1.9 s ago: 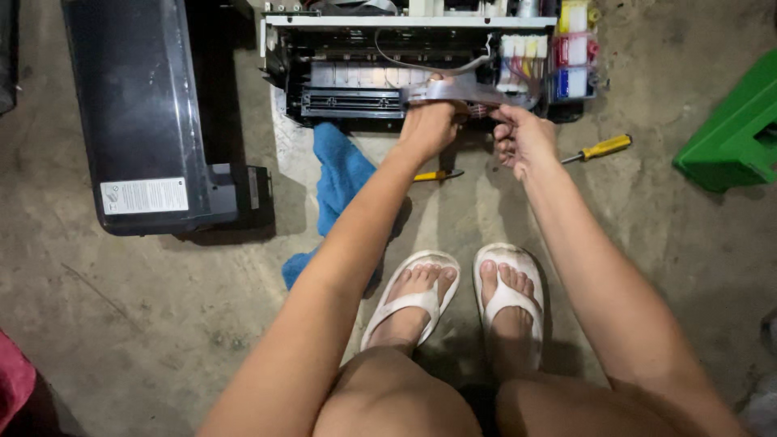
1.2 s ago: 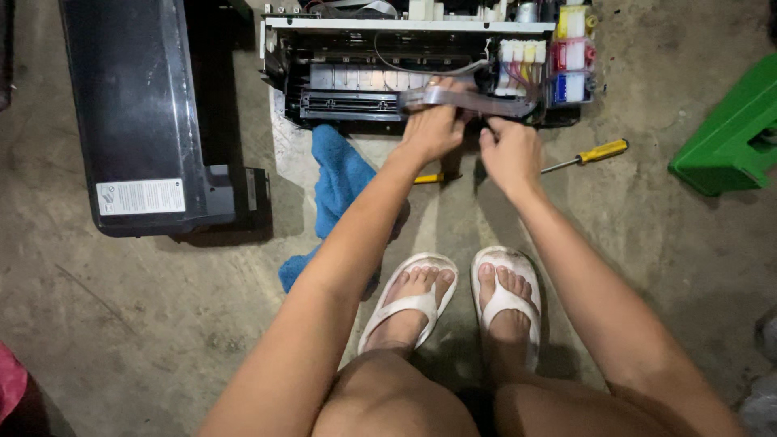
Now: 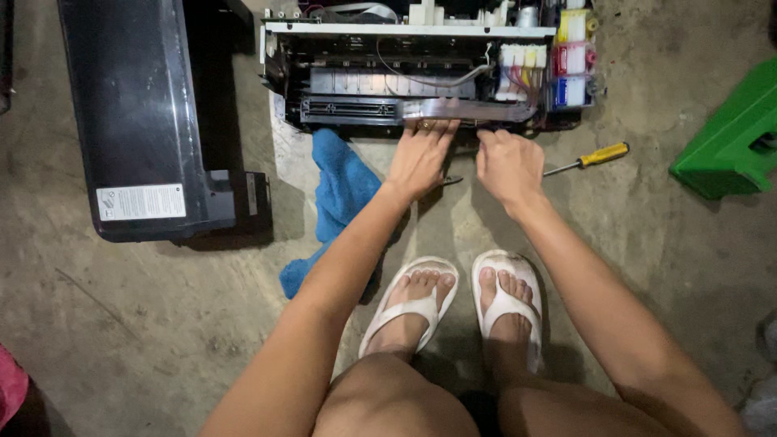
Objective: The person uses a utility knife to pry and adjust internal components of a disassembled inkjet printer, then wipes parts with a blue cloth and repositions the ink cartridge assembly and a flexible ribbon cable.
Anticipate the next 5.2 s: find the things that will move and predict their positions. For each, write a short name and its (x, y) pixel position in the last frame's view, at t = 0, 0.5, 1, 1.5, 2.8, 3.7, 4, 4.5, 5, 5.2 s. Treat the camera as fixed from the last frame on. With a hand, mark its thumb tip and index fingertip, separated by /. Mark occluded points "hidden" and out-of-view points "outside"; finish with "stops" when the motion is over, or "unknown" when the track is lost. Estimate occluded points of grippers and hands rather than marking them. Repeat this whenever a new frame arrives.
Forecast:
left hand: (441, 159)/(456, 113) (474, 128)/(474, 102) (476, 119)/(479, 92) (457, 124)/(459, 95) (459, 136)/(468, 111) (474, 118)/(475, 111) stops
right hand: (482, 146)/(481, 135) (496, 141)/(505, 140) (490, 139)/(494, 134) (486, 122)/(485, 104) (480, 117)/(480, 95) (494, 132)/(498, 125) (494, 136)/(494, 127) (492, 124)/(497, 129) (493, 122)/(496, 122) (494, 123)/(497, 118)

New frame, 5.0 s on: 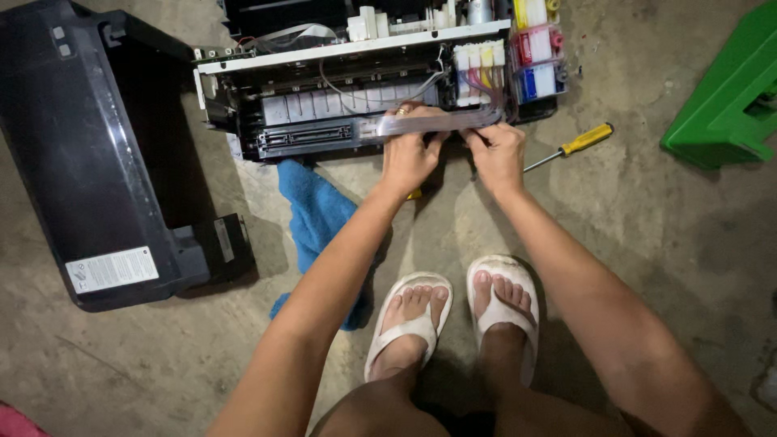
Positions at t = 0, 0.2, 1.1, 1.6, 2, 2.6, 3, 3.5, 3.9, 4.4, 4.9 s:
translucent gray ink tube ribbon: (442, 123) (440, 122) (439, 122) (439, 124) (432, 110) (428, 109) (435, 123) (434, 119) (435, 121) (438, 119) (442, 113)
left hand: (444, 134)/(446, 120) (446, 132)/(447, 119) (443, 137)/(443, 121) (443, 139)/(440, 116) (442, 141)/(432, 99) (436, 144)/(425, 99) (436, 145)/(436, 116) (433, 145)/(433, 103) (432, 143)/(435, 113) (428, 140)/(434, 110) (418, 165)/(432, 133)
right hand: (466, 129)/(469, 129) (466, 130)/(469, 124) (462, 148)/(456, 132) (465, 161)/(464, 144) (466, 143)/(452, 129) (476, 143)/(456, 127) (467, 160)/(460, 139) (458, 156)/(460, 143) (453, 143)/(463, 140) (456, 158)/(457, 125) (462, 174)/(453, 142)

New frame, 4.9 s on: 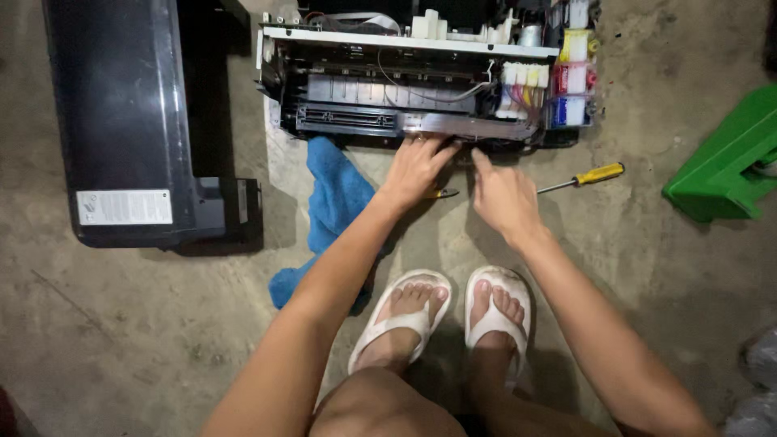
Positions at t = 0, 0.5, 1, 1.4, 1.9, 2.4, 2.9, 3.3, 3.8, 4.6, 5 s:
translucent gray ink tube ribbon: (469, 126) (454, 134) (458, 130) (459, 127) (458, 130) (461, 123) (462, 122) (456, 128) (457, 130) (459, 134) (462, 137)
left hand: (437, 171)/(456, 143) (445, 149)/(449, 127) (444, 141)/(445, 129) (438, 142)/(449, 129) (431, 146)/(447, 133) (433, 136)/(448, 120) (428, 134)/(445, 123) (440, 167)/(453, 150) (442, 173)/(455, 144) (462, 153)/(462, 137) (470, 150)/(474, 126)
right hand: (479, 183)/(475, 153) (468, 154)/(477, 151) (468, 148)/(475, 146) (467, 146)/(474, 145) (467, 145)/(473, 143) (472, 140)/(478, 143) (471, 139)/(477, 143) (474, 139)/(478, 143) (467, 143)/(475, 142) (509, 164)/(512, 161) (495, 158)/(498, 155)

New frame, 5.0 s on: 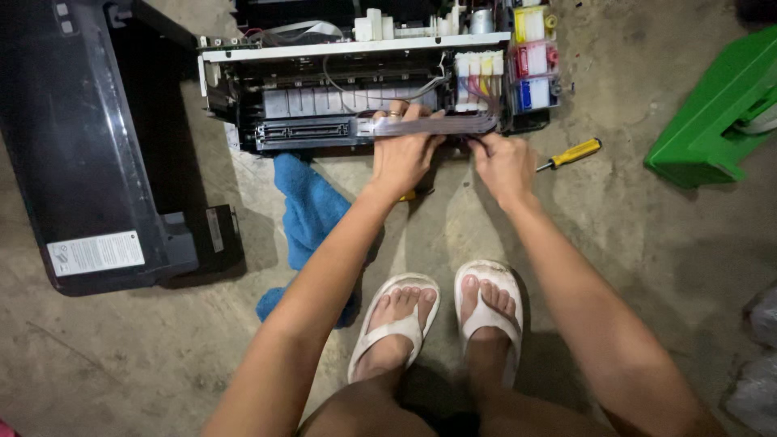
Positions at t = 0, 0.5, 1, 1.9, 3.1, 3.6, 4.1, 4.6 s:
right hand: (473, 143)/(476, 139) (459, 141)/(461, 135) (458, 140)/(466, 137) (458, 134)/(469, 124) (470, 122)/(477, 123) (463, 130)/(473, 126) (470, 132)/(473, 134) (459, 132)/(466, 134)

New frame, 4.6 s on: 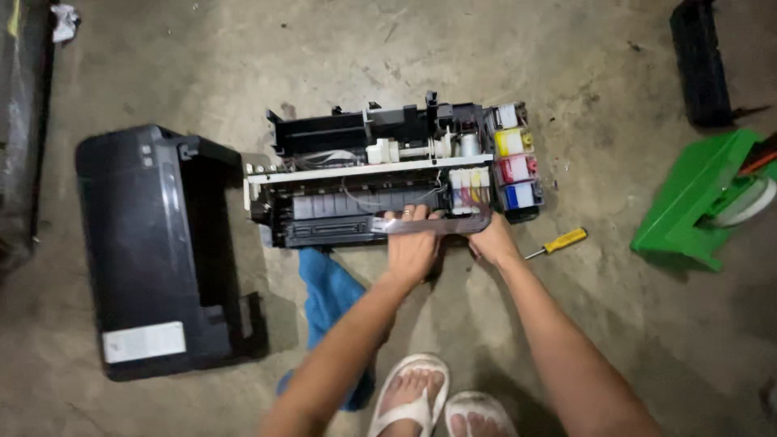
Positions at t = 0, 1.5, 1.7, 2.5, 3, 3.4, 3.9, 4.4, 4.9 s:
translucent gray ink tube ribbon: (435, 225) (424, 219) (429, 216) (425, 216) (428, 217) (425, 217) stops
left hand: (438, 227)/(440, 211) (433, 230)/(430, 213) (433, 229)/(432, 211) (427, 235)/(429, 219) (430, 233)/(429, 219) (427, 231)/(425, 214) (427, 234)/(423, 220) stops
right hand: (457, 222)/(464, 223) (460, 222)/(464, 224) (462, 224)/(466, 227) (465, 223)/(474, 230) (465, 227)/(470, 226) (438, 244)/(432, 224) (444, 261)/(436, 228) (446, 256)/(434, 220) (458, 261)/(445, 233)

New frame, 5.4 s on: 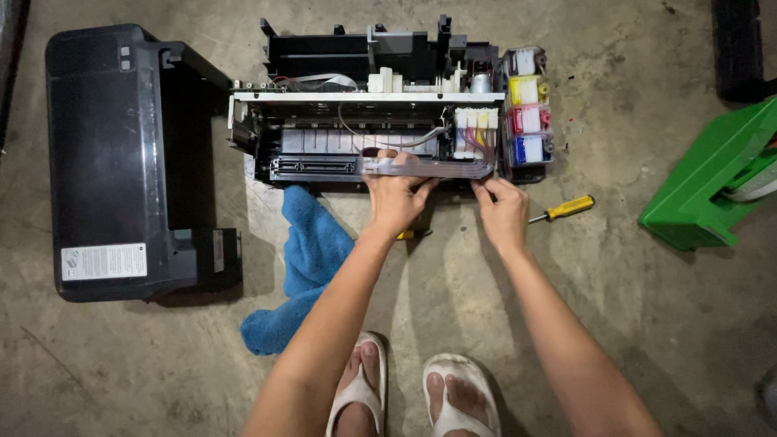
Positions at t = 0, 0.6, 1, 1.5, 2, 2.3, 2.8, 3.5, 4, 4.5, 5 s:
left hand: (435, 186)/(430, 178) (435, 191)/(447, 179) stops
right hand: (477, 185)/(483, 189) (463, 180)/(468, 179) (460, 193)/(460, 186) (468, 215)/(468, 181) (466, 201)/(464, 182) (474, 199)/(479, 180) (474, 186)/(474, 183) (480, 196)/(466, 182) (476, 191)/(474, 181) (474, 186)/(465, 182) (486, 199)/(464, 184)

